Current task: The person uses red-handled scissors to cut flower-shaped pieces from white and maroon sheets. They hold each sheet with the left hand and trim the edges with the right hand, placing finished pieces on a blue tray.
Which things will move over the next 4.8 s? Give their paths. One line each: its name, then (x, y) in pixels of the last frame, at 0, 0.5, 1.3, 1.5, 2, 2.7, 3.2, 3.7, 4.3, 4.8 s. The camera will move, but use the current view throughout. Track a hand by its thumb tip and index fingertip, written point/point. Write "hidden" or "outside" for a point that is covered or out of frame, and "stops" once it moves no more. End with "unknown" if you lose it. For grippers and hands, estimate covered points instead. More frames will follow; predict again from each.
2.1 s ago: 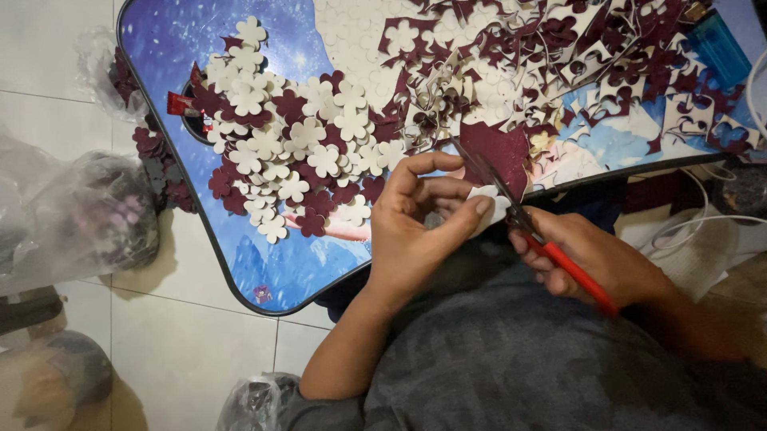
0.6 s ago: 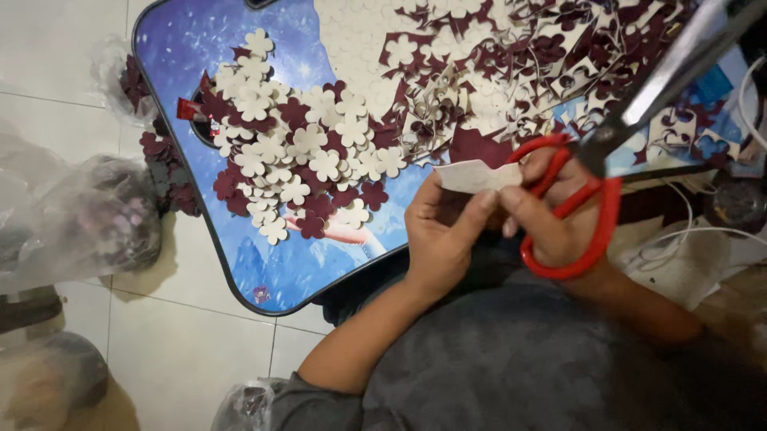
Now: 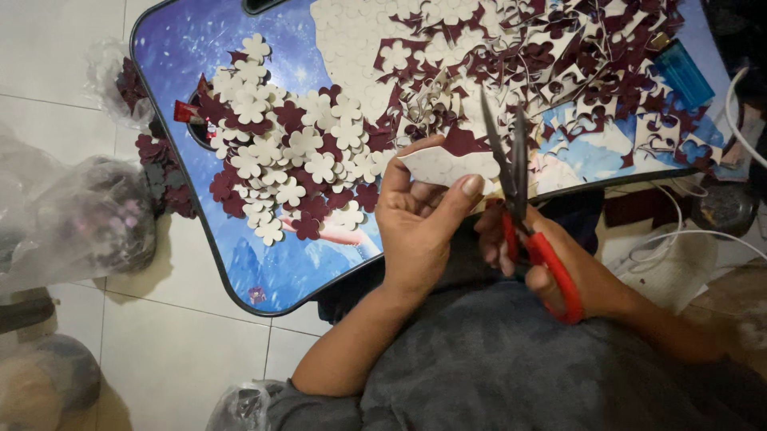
red-handled scissors: (519, 213) (522, 221) (525, 226) (526, 228) (525, 227) (523, 227) (524, 224) (528, 231) (527, 242) (528, 241)
small white sheet with flower outlines: (449, 166) (457, 173) (456, 173) (457, 173) (456, 173) (452, 156) (466, 166) (465, 156) (478, 153) (480, 152)
left hand: (470, 185)/(440, 141) (477, 191)/(451, 145) (475, 193)/(448, 142) (473, 194)/(447, 141) (474, 193)/(446, 140) (459, 187)/(423, 135) (482, 196)/(445, 133) (473, 196)/(430, 123) (454, 188)/(406, 119) (450, 185)/(414, 126)
right hand: (545, 278)/(478, 219) (548, 279)/(489, 229) (548, 285)/(507, 245) (556, 283)/(499, 239) (552, 288)/(513, 247) (539, 287)/(519, 255) (548, 287)/(502, 235) (544, 290)/(525, 257) (551, 299)/(531, 265) (549, 297)/(539, 267)

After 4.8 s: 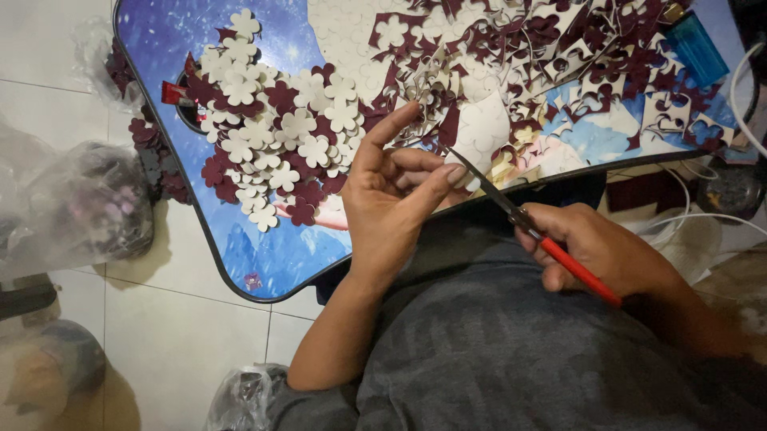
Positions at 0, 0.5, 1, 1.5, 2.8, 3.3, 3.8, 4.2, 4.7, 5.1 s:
red-handled scissors: (529, 226) (520, 213) (528, 211) (525, 202) (528, 207) (523, 210) (521, 211) (525, 199) (542, 199) (544, 198)
small white sheet with flower outlines: (481, 134) (481, 142) (472, 171) (478, 176) (474, 178) (459, 168) (449, 161) (446, 141) (479, 122) (507, 121)
left hand: (449, 170)/(412, 108) (471, 180)/(450, 140) (479, 187)/(467, 167) (496, 191)/(486, 178) (489, 185)/(479, 162) (471, 178)/(457, 158) (458, 171)/(447, 150) (464, 162)/(440, 111) (482, 157)/(473, 113) (498, 164)/(467, 99)
right hand: (549, 284)/(540, 253) (560, 269)/(495, 235) (567, 266)/(501, 230) (559, 264)/(505, 230) (561, 271)/(504, 222) (549, 270)/(520, 241) (543, 276)/(528, 245) (533, 260)/(516, 228) (558, 261)/(515, 208) (561, 258)/(517, 207)

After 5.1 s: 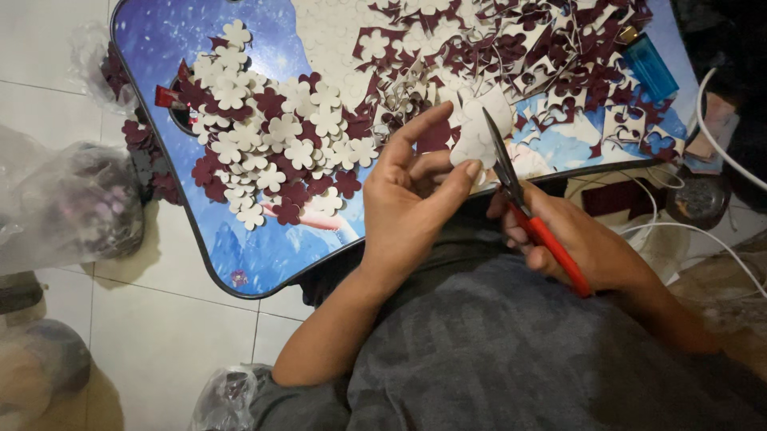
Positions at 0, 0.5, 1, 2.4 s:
red-handled scissors: (518, 202) (520, 202) (521, 202) (494, 198)
small white sheet with flower outlines: (481, 129) (483, 130) (481, 129) (453, 127)
left hand: (473, 169)/(445, 108) (474, 169)/(447, 110) (468, 169)/(442, 105) (443, 165)/(429, 125)
right hand: (529, 257)/(495, 210) (529, 261)/(506, 217) (540, 264)/(513, 226) (503, 254)/(469, 200)

